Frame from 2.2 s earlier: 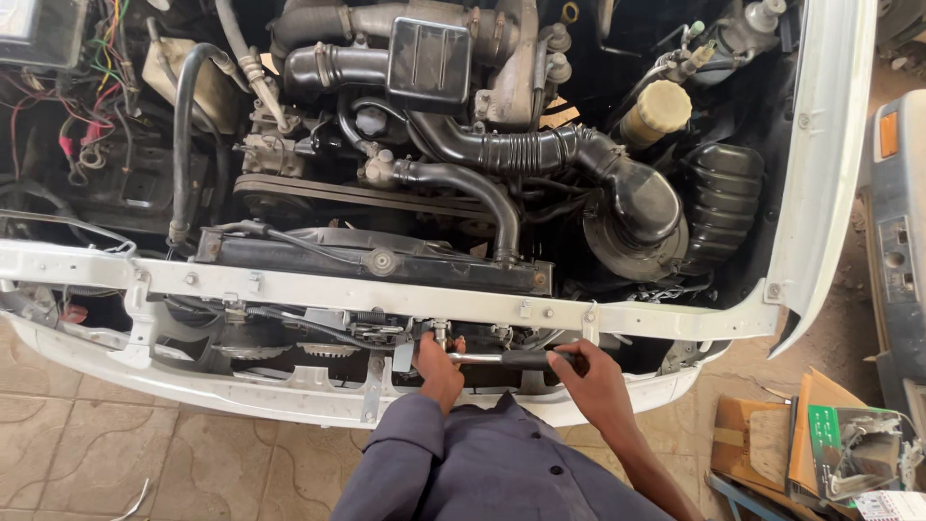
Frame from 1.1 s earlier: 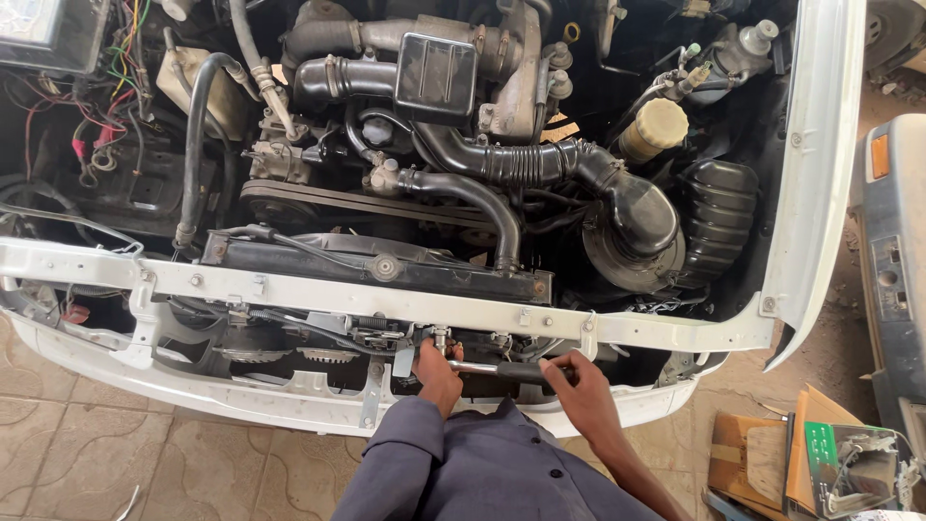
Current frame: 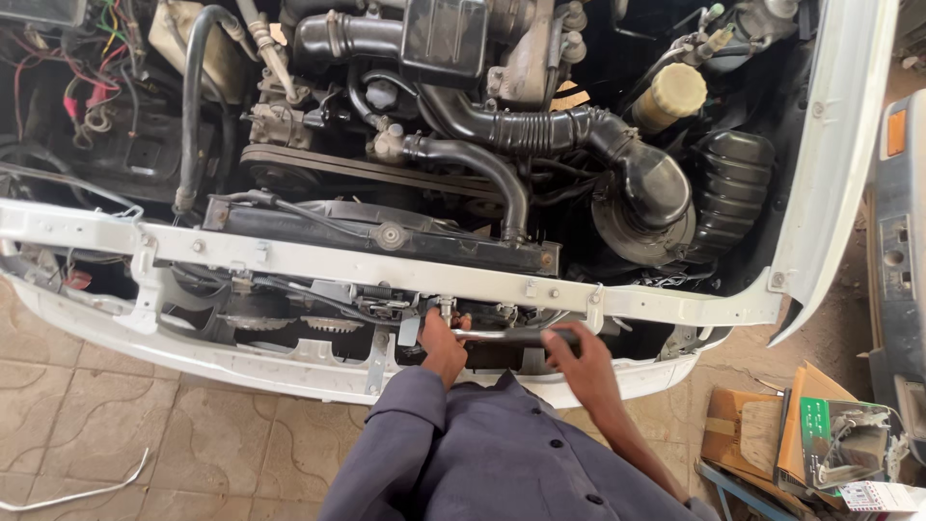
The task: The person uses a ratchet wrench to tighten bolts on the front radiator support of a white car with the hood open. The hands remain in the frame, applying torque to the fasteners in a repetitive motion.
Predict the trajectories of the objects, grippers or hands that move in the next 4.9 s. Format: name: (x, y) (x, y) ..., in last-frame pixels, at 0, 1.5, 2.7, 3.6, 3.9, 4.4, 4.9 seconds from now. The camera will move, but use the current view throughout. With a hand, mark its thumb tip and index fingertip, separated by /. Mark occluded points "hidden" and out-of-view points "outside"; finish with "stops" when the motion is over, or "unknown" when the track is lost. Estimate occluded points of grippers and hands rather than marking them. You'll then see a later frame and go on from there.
left hand: (435, 308)/(434, 320) (438, 303)/(452, 310) stops
right hand: (540, 339)/(548, 337) (544, 335)/(555, 348) (522, 360)/(542, 359) (548, 336)/(558, 332) (532, 337)/(541, 333) (553, 335)/(560, 331) (540, 352)/(553, 352)

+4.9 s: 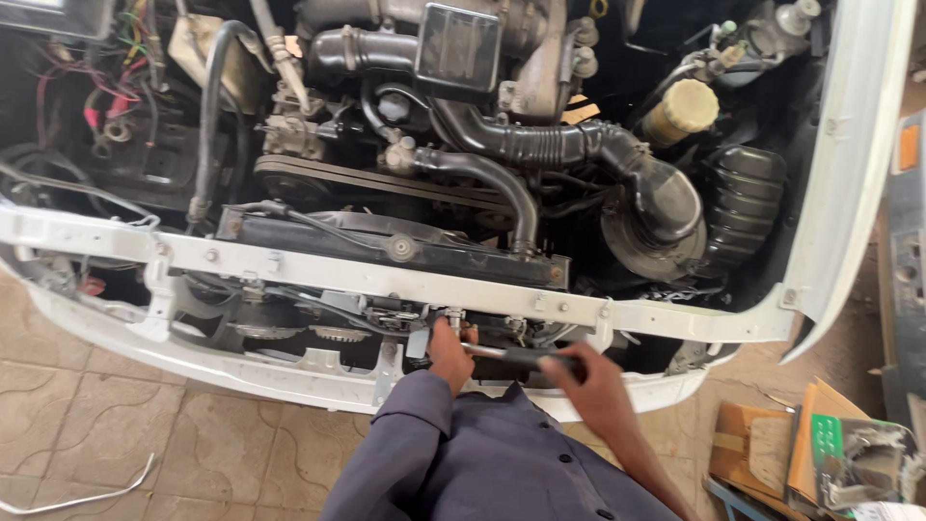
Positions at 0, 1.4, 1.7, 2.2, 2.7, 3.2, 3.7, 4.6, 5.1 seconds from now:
right hand: (548, 367)/(561, 366) (544, 368)/(562, 374) (551, 360)/(563, 366) (547, 358)/(558, 361) (551, 349)/(562, 358) (538, 364)/(556, 374) (538, 353)/(551, 360) (530, 382)/(548, 370) (535, 364)/(547, 365)

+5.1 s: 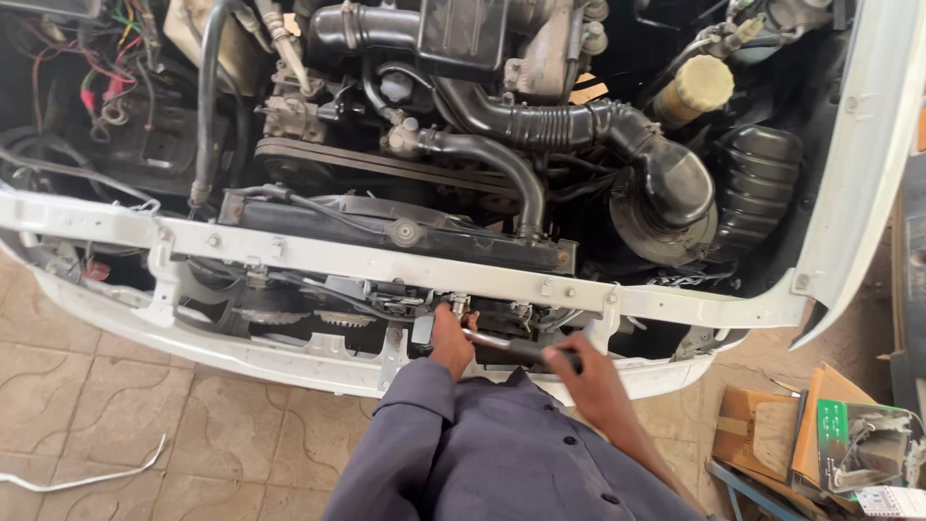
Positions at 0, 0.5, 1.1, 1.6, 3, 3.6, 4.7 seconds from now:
right hand: (547, 351)/(558, 352) (549, 354)/(560, 355) (558, 350)/(568, 355) (537, 368)/(558, 367) (552, 365)/(559, 347) (560, 354)/(565, 342) (559, 365)/(567, 350)

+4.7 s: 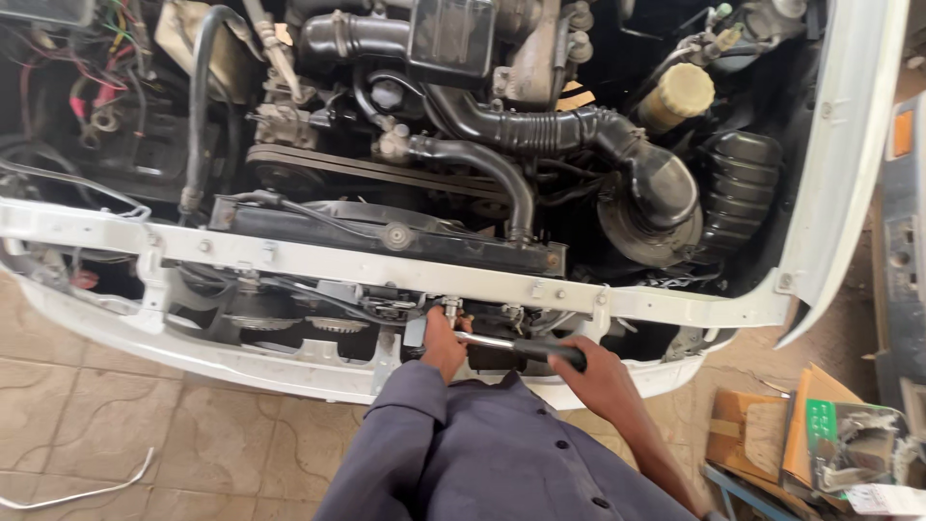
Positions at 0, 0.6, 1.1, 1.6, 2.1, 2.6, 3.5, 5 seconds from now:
ratchet wrench with black handle: (517, 346) (505, 348) (512, 348) (500, 349) (512, 346) (498, 347) (515, 348) (499, 351)
right hand: (545, 359)/(553, 346) (531, 364)/(543, 345) (530, 366)/(543, 350) (523, 368)/(535, 349) (530, 360)/(548, 351) (525, 363)/(540, 358) (540, 360)/(557, 354) (527, 372)/(536, 352)

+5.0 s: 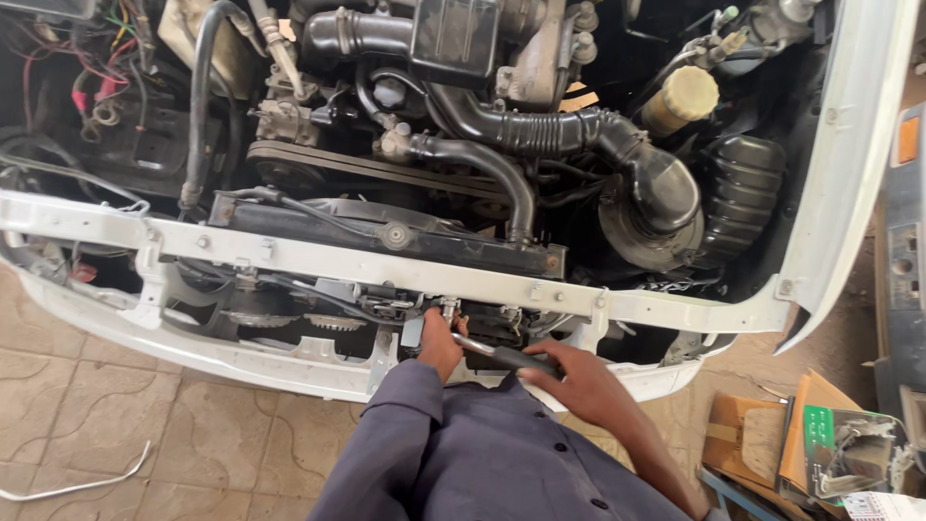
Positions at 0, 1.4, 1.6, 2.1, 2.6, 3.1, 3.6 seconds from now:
right hand: (530, 377)/(538, 357) (530, 364)/(534, 343) (531, 366)/(541, 339) (537, 368)/(536, 346) (545, 367)/(543, 342) stops

